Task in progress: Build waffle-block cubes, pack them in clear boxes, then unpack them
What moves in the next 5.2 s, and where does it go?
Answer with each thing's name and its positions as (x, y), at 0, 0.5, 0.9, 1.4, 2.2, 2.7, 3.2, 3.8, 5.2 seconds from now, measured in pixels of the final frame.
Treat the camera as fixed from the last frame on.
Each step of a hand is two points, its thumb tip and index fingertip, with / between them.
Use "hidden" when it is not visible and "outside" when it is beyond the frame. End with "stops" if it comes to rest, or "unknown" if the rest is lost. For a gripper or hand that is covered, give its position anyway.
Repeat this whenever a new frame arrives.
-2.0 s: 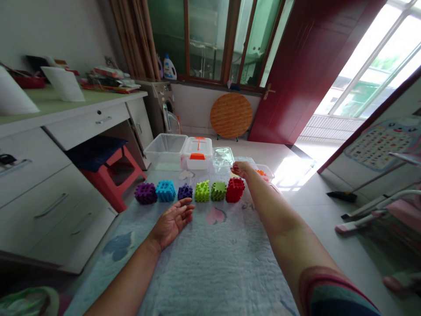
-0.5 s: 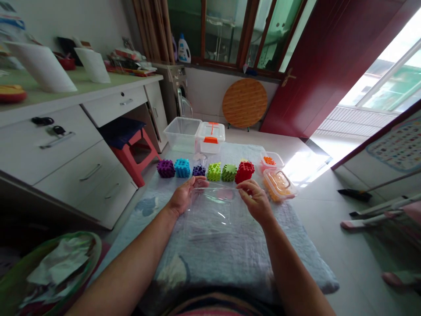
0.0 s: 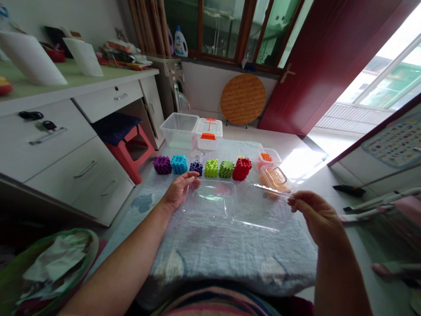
red waffle-block stack: (243, 163) (243, 163) (243, 163) (243, 163) (242, 164) (242, 163) (242, 163) (242, 163) (206, 196)
left hand: (195, 178)/(197, 175) (193, 177)/(196, 174) (180, 166)/(193, 170) (186, 172)/(191, 172) (191, 178)/(194, 179) (192, 178)/(194, 180) stops
right hand: (296, 201)/(295, 197) (300, 235)/(298, 235) (282, 236)/(278, 234) (247, 175)/(245, 156) (243, 174)/(240, 164) (245, 173)/(242, 165) (244, 173)/(242, 166) (244, 172)/(242, 165) (206, 209)/(205, 198)

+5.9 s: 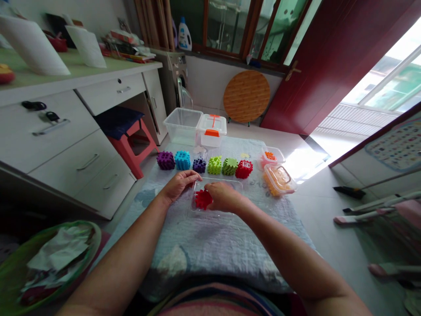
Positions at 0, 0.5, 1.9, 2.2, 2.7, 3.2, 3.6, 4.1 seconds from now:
red waffle-block stack: (245, 167) (245, 167) (223, 199) (221, 201) (220, 201) (220, 201) (225, 203) (230, 206)
right hand: (208, 208)/(206, 198) (247, 169)/(246, 158) (224, 205)/(222, 196) (221, 209)/(221, 197) (221, 209)/(219, 198) (219, 210)/(218, 198) (227, 208)/(221, 197) (230, 196)/(225, 186)

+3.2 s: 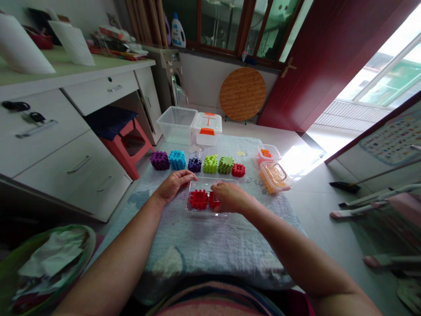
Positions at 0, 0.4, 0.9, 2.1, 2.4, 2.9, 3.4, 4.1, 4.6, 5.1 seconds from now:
red waffle-block stack: (215, 200) (220, 202) (226, 205) stops
red waffle-block stack: (239, 170) (239, 170) (239, 170) (217, 194) (213, 196) (214, 196) (203, 194) (203, 195) (208, 196) (208, 197)
right hand: (215, 209)/(214, 197) (223, 207)/(217, 196) (225, 195)/(220, 185) (219, 204)/(216, 194) (212, 205)/(213, 194) (211, 204)/(214, 194) (201, 205)/(204, 192) (206, 210)/(207, 192) (214, 204)/(213, 196) (206, 207)/(207, 193)

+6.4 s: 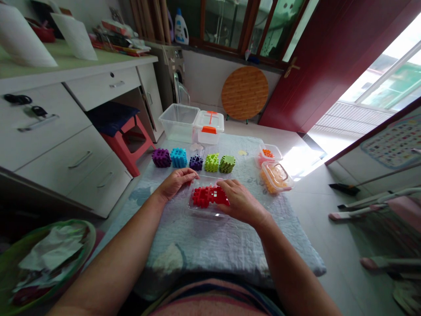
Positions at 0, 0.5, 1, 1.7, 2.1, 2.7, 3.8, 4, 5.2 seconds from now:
clear plastic lid: hidden hidden hidden hidden (263, 216) (263, 216) (258, 178) (217, 181) (207, 192)
left hand: (197, 176)/(198, 178) (197, 176)/(198, 178) (197, 176)/(198, 179) (198, 176)/(199, 179) (197, 176)/(199, 180) (192, 176)/(188, 178) (191, 171)/(190, 175) (187, 167)/(189, 175) (190, 169)/(191, 176)
right hand: (219, 204)/(216, 191) (208, 205)/(209, 193) (230, 197)/(225, 192) (214, 203)/(211, 200) (258, 227)/(257, 197) (252, 241)/(250, 195) (275, 188)/(269, 182) (245, 186)/(236, 181) (233, 193)/(236, 195)

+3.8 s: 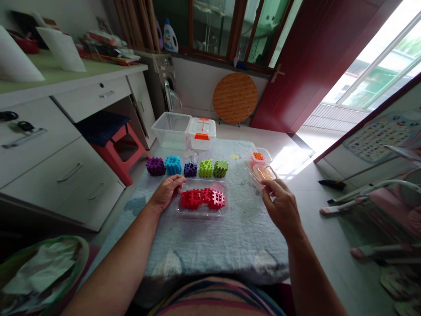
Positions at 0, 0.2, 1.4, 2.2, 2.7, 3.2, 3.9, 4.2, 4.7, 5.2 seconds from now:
clear plastic container base: (203, 200) (203, 200) (201, 202) (201, 202) (206, 204) (206, 204) (206, 205) (207, 206) (209, 211) (241, 156)
clear plastic lid: (247, 182) (210, 187) (201, 197) (201, 198) (206, 201) (206, 200) (206, 202) (207, 202) (209, 208) (242, 152)
red waffle-block stack: (190, 200) (190, 200) (190, 200) (188, 199) (194, 201) (193, 201) (195, 202) (196, 203) (199, 200) (239, 147)
red waffle-block stack: (217, 201) (217, 201) (217, 201) (213, 200) (219, 202) (218, 201) (219, 204) (221, 206) (222, 212) (247, 160)
red waffle-block stack: (206, 195) (206, 195) (206, 195) (205, 196) (210, 198) (210, 197) (210, 200) (211, 201) (213, 205) (241, 152)
left hand: (185, 179)/(185, 182) (181, 175)/(183, 182) (185, 176)/(185, 183) (187, 178)/(182, 184) (191, 180)/(186, 187) (191, 180)/(185, 187) (192, 182)/(189, 185) (193, 181)/(191, 185) (193, 178)/(193, 180) (194, 180)/(193, 180)
right hand: (264, 190)/(259, 184) (236, 189)/(229, 186) (226, 197)/(229, 198) (226, 201)/(230, 204) (231, 203)/(235, 205) (230, 199)/(234, 199) (224, 192)/(230, 191) (219, 191)/(221, 192) (224, 197)/(227, 196) (255, 158)/(259, 159)

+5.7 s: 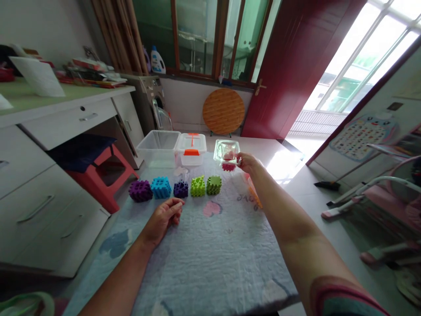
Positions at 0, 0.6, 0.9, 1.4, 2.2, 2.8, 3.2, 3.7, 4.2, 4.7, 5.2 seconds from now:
clear plastic container base: (227, 156) (221, 164) (221, 164) (223, 164) stops
clear plastic lid: (227, 150) (221, 160) stops
white lidded box with orange handle: (192, 149) (192, 149) (192, 149) (192, 149) (192, 149) (192, 149) (192, 147) (195, 144) (207, 152) (190, 236) (191, 233)
left hand: (183, 204)/(183, 204) (183, 205)/(183, 205) (183, 205)/(184, 205) (184, 205)/(184, 205) (183, 203)/(182, 202) (191, 149)/(188, 152) (195, 142)/(192, 148) (194, 146)/(191, 149) (179, 159)/(182, 153) (159, 235)/(163, 227) (160, 224)/(160, 211)
right hand: (233, 156)/(233, 156) (228, 158)/(229, 160) (229, 165)/(232, 167) (230, 168)/(233, 167) (231, 192)/(234, 186) (231, 197)/(228, 184) (229, 200)/(225, 188) (229, 200)/(224, 188) (230, 198)/(226, 190) (232, 195)/(230, 202) (223, 217)/(221, 209)

